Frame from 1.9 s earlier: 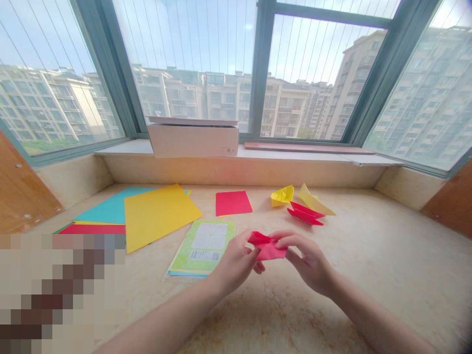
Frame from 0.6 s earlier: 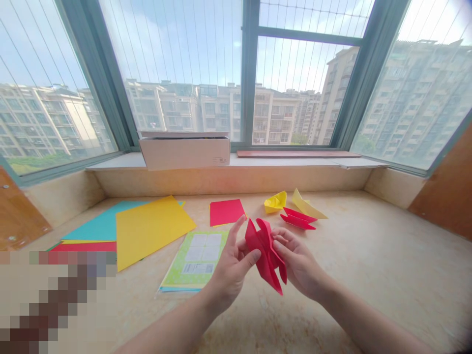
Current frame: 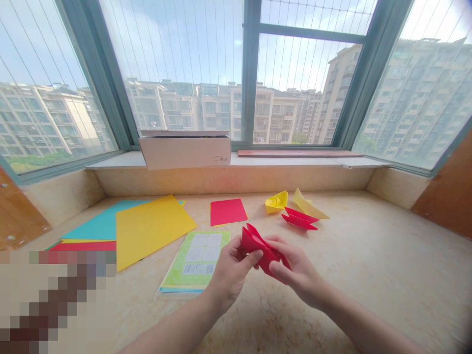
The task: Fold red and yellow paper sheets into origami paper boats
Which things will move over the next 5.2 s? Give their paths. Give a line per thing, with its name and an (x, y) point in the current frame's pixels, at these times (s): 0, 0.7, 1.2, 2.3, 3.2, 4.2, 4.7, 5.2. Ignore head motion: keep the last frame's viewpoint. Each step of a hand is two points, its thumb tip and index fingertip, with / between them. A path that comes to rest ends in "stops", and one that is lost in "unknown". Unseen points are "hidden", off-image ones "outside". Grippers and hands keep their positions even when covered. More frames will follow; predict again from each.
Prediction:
red origami paper boat: (262, 251) (267, 253) (261, 243) (271, 246) (271, 250) (278, 251) (266, 241) (267, 240)
left hand: (266, 251)/(260, 249) (265, 250)/(260, 248) (255, 238)/(257, 238) (272, 259)/(265, 257) (270, 263)/(269, 265) (269, 267)/(267, 270) (262, 252)/(253, 236) (256, 242)/(251, 233)
right hand: (269, 264)/(254, 251) (269, 269)/(260, 243) (272, 257)/(279, 242) (281, 248)/(273, 247) (277, 245)/(271, 251) (284, 254)/(280, 243) (277, 251)/(277, 249) (277, 247)/(273, 246)

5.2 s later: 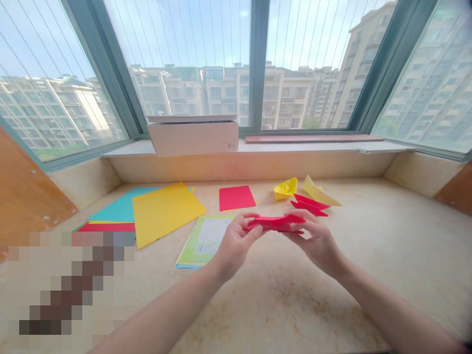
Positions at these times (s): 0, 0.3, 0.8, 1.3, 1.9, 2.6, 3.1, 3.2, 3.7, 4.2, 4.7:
red origami paper boat: (276, 224) (275, 226) (275, 228) (272, 235) (272, 235) (274, 233) (274, 235) stops
left hand: (264, 225)/(259, 217) (268, 227)/(259, 214) (269, 230)/(259, 217) (267, 235)/(262, 221) (275, 243)/(269, 226) (270, 239)/(268, 226) (275, 242)/(266, 216) (276, 243)/(268, 220) (271, 238)/(267, 231) (275, 243)/(275, 245) (275, 239)/(271, 249)
right hand: (285, 231)/(282, 230) (285, 235)/(275, 232) (286, 233)/(277, 228) (287, 237)/(272, 240) (280, 238)/(272, 235) (284, 235)/(278, 222) (283, 240)/(277, 227) (283, 240)/(276, 228) (284, 238)/(284, 216) (279, 236)/(278, 237) (284, 229)/(280, 238)

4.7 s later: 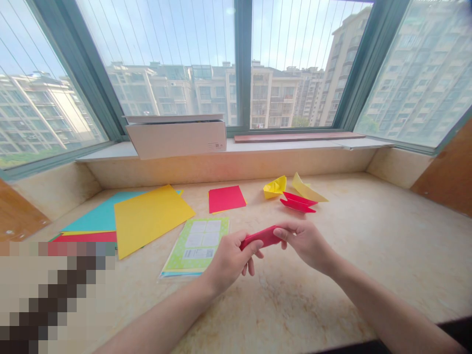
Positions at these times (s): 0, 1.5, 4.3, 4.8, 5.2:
red origami paper boat: (263, 238) (268, 249) hidden hidden (271, 254)
dark smartphone: (55, 296) (55, 296) (59, 305) (48, 308) (48, 308)
left hand: (263, 240)/(260, 250) (265, 249)/(261, 272) (67, 324)/(43, 296) (74, 317)/(62, 286) (285, 281)/(262, 255)
right hand: (272, 229)/(269, 238) (274, 237)/(283, 256) unknown

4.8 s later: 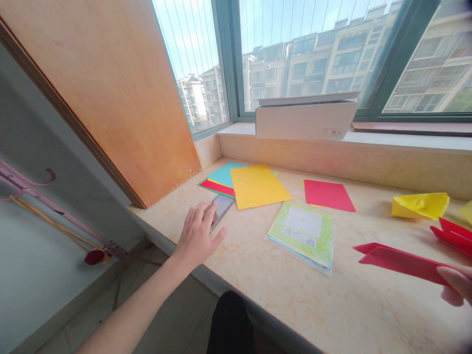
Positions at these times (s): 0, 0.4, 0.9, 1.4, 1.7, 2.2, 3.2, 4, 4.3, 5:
red origami paper boat: hidden (413, 281) (411, 275) (414, 262) (420, 264) (422, 263) (390, 232) (416, 255) (424, 250) (437, 263)
left hand: (223, 225)/(219, 205) (465, 334)/(398, 274) (411, 284)/(385, 272) (407, 258)/(394, 269) (414, 259)/(390, 273) (409, 255)/(388, 273) (397, 246)/(389, 243) (418, 258)/(421, 263) (418, 275)/(415, 248) (415, 261)/(415, 244)

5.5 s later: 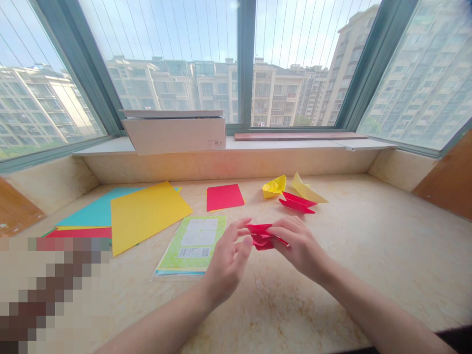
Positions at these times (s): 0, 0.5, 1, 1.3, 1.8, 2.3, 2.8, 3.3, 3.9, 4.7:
red origami paper boat: (263, 236) (255, 237) (261, 233) (260, 232) (269, 234) (265, 244) (260, 237) (305, 205) (334, 214) (351, 221)
left hand: (252, 236)/(253, 222) (256, 237)/(249, 219) (256, 241)/(248, 215) (254, 239)/(250, 217) (259, 240)/(253, 217) (271, 260)/(261, 229) (262, 245)/(254, 230) (252, 238)/(254, 238) (255, 240)/(257, 243) (257, 242)/(259, 247)
right hand: (268, 239)/(264, 239) (263, 245)/(258, 234) (273, 233)/(268, 233) (271, 234)/(266, 231) (272, 231)/(268, 235) (271, 241)/(268, 246) (271, 244)/(266, 238) (315, 209)/(308, 209) (338, 212)/(333, 211) (307, 202)/(300, 200)

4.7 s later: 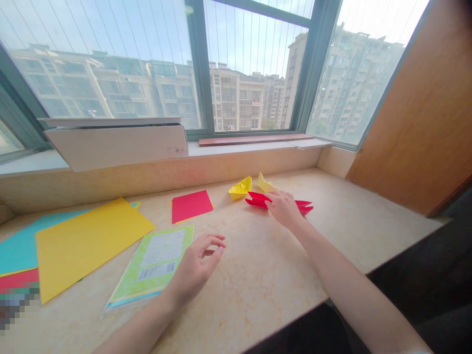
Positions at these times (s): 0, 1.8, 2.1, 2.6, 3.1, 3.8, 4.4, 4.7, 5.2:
large yellow paper sheet: (88, 242) (88, 242) (76, 240) hidden hidden (134, 218) (241, 343) (248, 269) (243, 261)
right hand: (268, 200)/(263, 199) (263, 207)/(256, 206) (261, 210)/(253, 211) (259, 211)/(251, 212) (259, 213)/(250, 213) (251, 231)/(244, 233) (245, 234)/(239, 242) (252, 217)/(249, 223) (255, 213)/(253, 220)

